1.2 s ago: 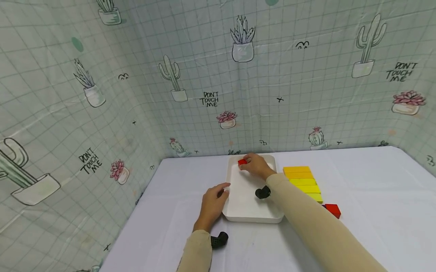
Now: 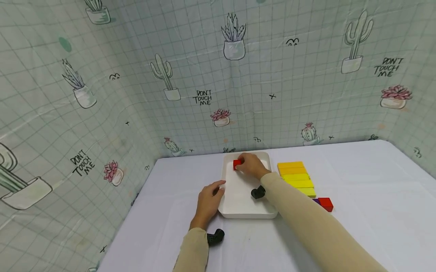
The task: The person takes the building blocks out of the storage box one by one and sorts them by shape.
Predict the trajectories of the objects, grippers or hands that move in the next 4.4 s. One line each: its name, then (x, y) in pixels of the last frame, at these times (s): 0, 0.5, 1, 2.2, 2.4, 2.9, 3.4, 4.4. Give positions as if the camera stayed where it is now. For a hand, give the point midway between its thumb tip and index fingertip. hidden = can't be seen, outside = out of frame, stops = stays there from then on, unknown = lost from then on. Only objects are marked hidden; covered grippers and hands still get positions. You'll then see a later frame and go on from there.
red cube block: (237, 164) (240, 161) (242, 161) (273, 173) (288, 177) (302, 179) (320, 183) (338, 199)
right hand: (239, 162) (241, 161) (242, 160) (272, 170) (286, 174) (302, 176) (317, 180) (335, 196)

